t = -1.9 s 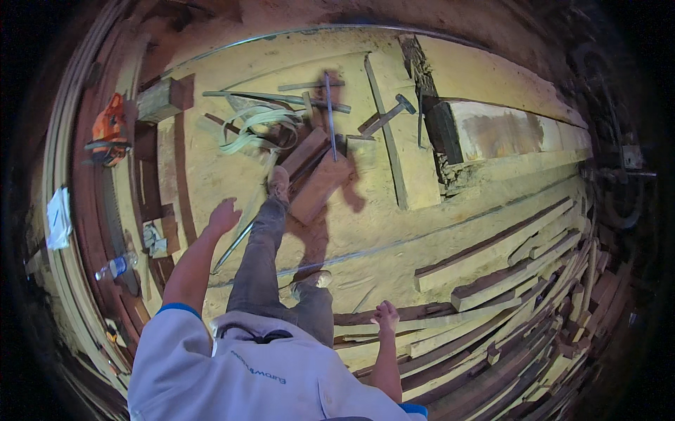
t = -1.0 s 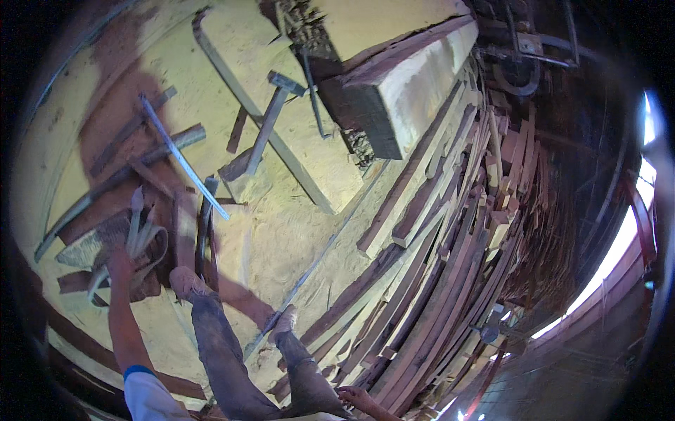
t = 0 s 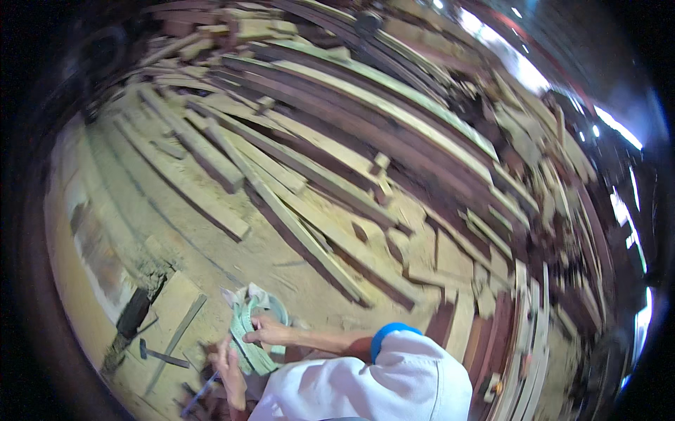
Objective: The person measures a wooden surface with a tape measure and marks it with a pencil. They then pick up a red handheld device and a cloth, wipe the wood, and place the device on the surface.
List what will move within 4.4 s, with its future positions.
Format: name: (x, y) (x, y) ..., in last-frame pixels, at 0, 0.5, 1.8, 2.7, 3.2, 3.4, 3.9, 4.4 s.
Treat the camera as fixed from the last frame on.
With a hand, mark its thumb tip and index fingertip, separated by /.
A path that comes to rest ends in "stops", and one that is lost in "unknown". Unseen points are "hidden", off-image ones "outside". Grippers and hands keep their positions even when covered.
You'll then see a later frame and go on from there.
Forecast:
green webbing lifting strap: (253, 328) (266, 353) (362, 338) (362, 339) (341, 317) (314, 312) (331, 312) (331, 300)
red remote control in plastic wrap: hidden (533, 372) (535, 345) (549, 301) (519, 234) (484, 218) (427, 216) (430, 209)
left hand: (234, 351)/(229, 338) (232, 345)/(239, 334) (352, 356)/(342, 354) (348, 354)/(333, 354) (324, 317)/(318, 322) (295, 305)/(293, 314) (313, 310)/(309, 318) (307, 310)/(313, 312)
right hand: (245, 342)/(241, 338) (260, 378)/(260, 369) (531, 362)/(527, 364) (508, 347)/(504, 343) (476, 262)/(471, 255) (447, 241)/(446, 235) (403, 227)/(399, 215) (408, 215)/(398, 207)

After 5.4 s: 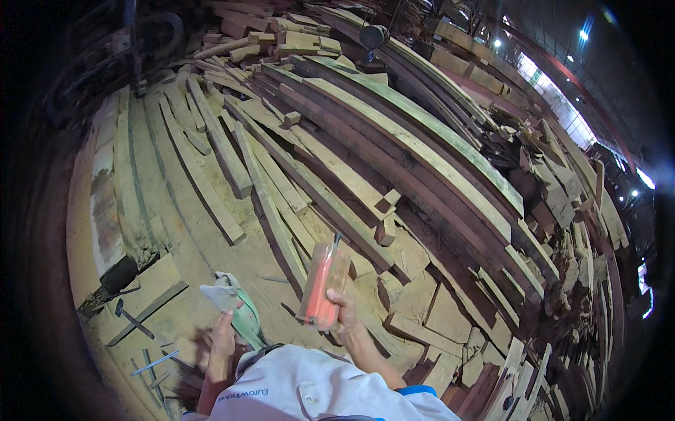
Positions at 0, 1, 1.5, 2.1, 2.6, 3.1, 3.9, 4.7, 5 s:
green webbing lifting strap: (241, 310) (247, 296) (154, 309) (110, 281) (67, 241) (110, 239) (106, 212) (71, 215) (68, 222)
red remote control in plastic wrap: (325, 285) (280, 303) (195, 286) (128, 255) (130, 141) (133, 162) (138, 164) (228, 57) (247, 34)
left hand: (228, 310)/(242, 311) (253, 321)/(249, 316) (167, 328)/(160, 321) (131, 295)/(123, 280) (70, 312)/(69, 309) (111, 267)/(115, 278) (92, 251)/(91, 246) (43, 292)/(40, 288) unknown
right hand: (330, 293)/(319, 280) (284, 316)/(280, 293) (196, 296)/(195, 282) (128, 250)/(126, 255) (124, 142)/(126, 138) (127, 161)/(136, 157) (133, 160)/(148, 155) (225, 52)/(227, 51) (241, 31)/(248, 31)

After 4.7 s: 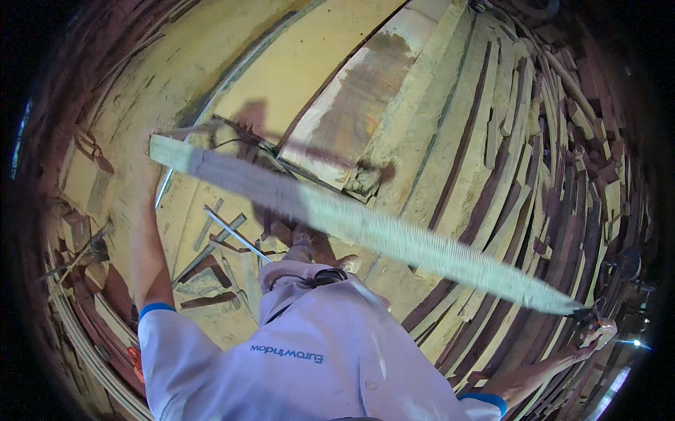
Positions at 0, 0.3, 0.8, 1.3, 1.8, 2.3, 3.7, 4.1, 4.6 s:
green webbing lifting strap: (353, 223) (339, 255) (367, 246) (341, 182) (312, 227) (342, 176) (317, 105) (296, 119) (322, 124)
red remote control in plastic wrap: (597, 335) (609, 349) (592, 282) (556, 268) (489, 248) (447, 214) (397, 133) (355, 102) (430, 175)
left hand: (163, 142)/(162, 131) (127, 184)/(125, 173) (165, 181)/(168, 174) (155, 180)/(148, 180) (194, 155)/(190, 149) (218, 125)/(218, 122) (358, 105)/(362, 95) (355, 134)/(361, 113) (332, 113)/(329, 97)
right hand: (600, 339)/(605, 323) (613, 348)/(615, 339) (594, 294)/(590, 284) (557, 267)/(554, 259) (487, 249)/(490, 239) (444, 217)/(450, 210) (387, 139)/(396, 124) (346, 111)/(354, 89) (419, 175)/(424, 163)

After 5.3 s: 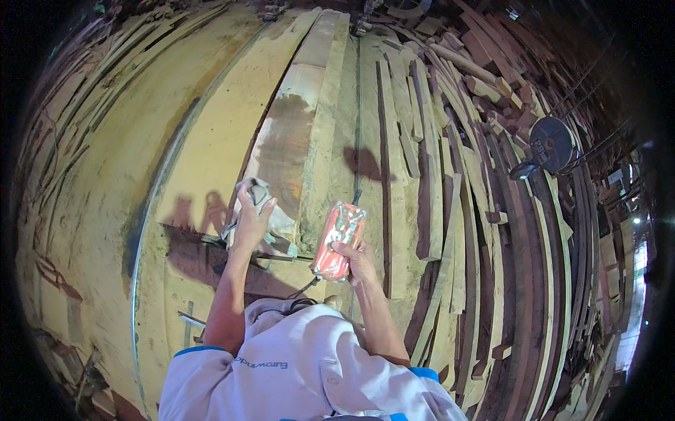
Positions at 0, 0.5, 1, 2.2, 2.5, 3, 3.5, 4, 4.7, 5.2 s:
green webbing lifting strap: (259, 210) (251, 226) (249, 225) (249, 225) (249, 225) (249, 225) (249, 225) (249, 225) (259, 225) (267, 220)
red remote control in plastic wrap: (339, 241) (316, 217) (304, 214) (304, 211) (304, 212) (307, 210) (305, 210) (306, 211) (334, 216) (363, 228)
left hand: (271, 202)/(244, 183) (286, 214)/(294, 209) (296, 221)/(301, 216) (296, 218)/(303, 211) (297, 218)/(304, 210) (298, 217)/(304, 209) (298, 216)/(303, 210) (299, 217)/(303, 211) (292, 203)/(291, 194) (292, 210)/(287, 183)
right hand: (334, 245)/(338, 233) (311, 224)/(317, 205) (310, 218)/(310, 201) (314, 203)/(310, 203) (315, 205)/(311, 201) (315, 203)/(311, 200) (313, 207)/(311, 198) (311, 213)/(312, 199) (335, 225)/(341, 206) (363, 236)/(369, 219)

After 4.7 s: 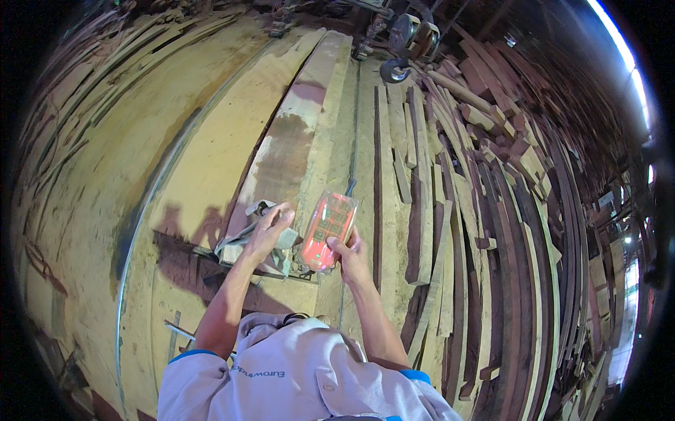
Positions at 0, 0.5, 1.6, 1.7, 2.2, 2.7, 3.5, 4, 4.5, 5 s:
green webbing lifting strap: (258, 234) (265, 231) (284, 233) (284, 230) (292, 216) (285, 210) (283, 218) (284, 213) (269, 214) (273, 209)
red remote control in plastic wrap: (329, 230) (356, 244) (363, 238) (364, 254) (390, 308) (400, 318) (388, 320) (387, 333) (387, 331) (403, 335)
crane hook with pulley block: (410, 44) (410, 44) (410, 44) (410, 44) (410, 44) (314, 88) (309, 101) (308, 105) (296, 116) (266, 147)
left hand: (290, 216)/(289, 208) (290, 223)/(286, 197) (277, 220)/(289, 195) (282, 213)/(292, 194) (293, 188)/(292, 181) (285, 176)/(290, 163) (283, 195)/(294, 159) (284, 188)/(293, 173) (274, 189)/(280, 185) (275, 179)/(277, 177)
right hand: (330, 239)/(337, 222) (356, 251)/(362, 236) (366, 250)/(375, 227) (366, 261)/(379, 239) (390, 316)/(397, 304) (401, 324)/(408, 309) (401, 313)/(398, 307) (400, 327)/(397, 323) (406, 321)/(399, 315) (430, 324)/(419, 317)

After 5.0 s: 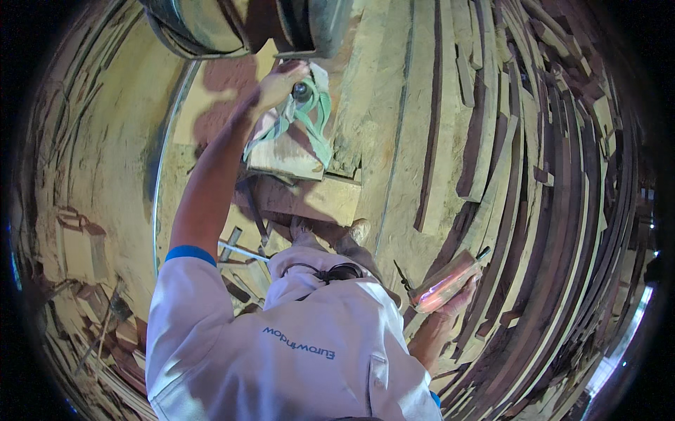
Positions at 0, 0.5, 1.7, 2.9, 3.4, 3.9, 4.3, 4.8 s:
green webbing lifting strap: (304, 107) (295, 115) (270, 91) stops
red remote control in plastic wrap: (445, 282) (436, 268) (413, 248) (363, 269) (370, 294) (373, 305) (371, 316) (405, 308)
crane hook with pulley block: (269, 32) (267, 70) (216, 29) (216, 29) (216, 29) (216, 29) (216, 29) hidden
short wooden block: hidden hidden (265, 294) (265, 294) (265, 280) (275, 282) (279, 290) (302, 276)
left hand: (302, 71)/(306, 68) (281, 70)/(290, 70) (346, 336)/(346, 337) (294, 326)/(294, 324) (280, 300)/(276, 303) (287, 300)/(280, 297) (292, 304)/(284, 305) (304, 298)/(293, 297)
right hand: (476, 280)/(467, 264) (469, 257)/(457, 244) (407, 222)/(398, 224) (345, 258)/(347, 256) (363, 296)/(369, 292) (367, 302)/(372, 298) (361, 307)/(364, 303) (403, 293)/(397, 292)

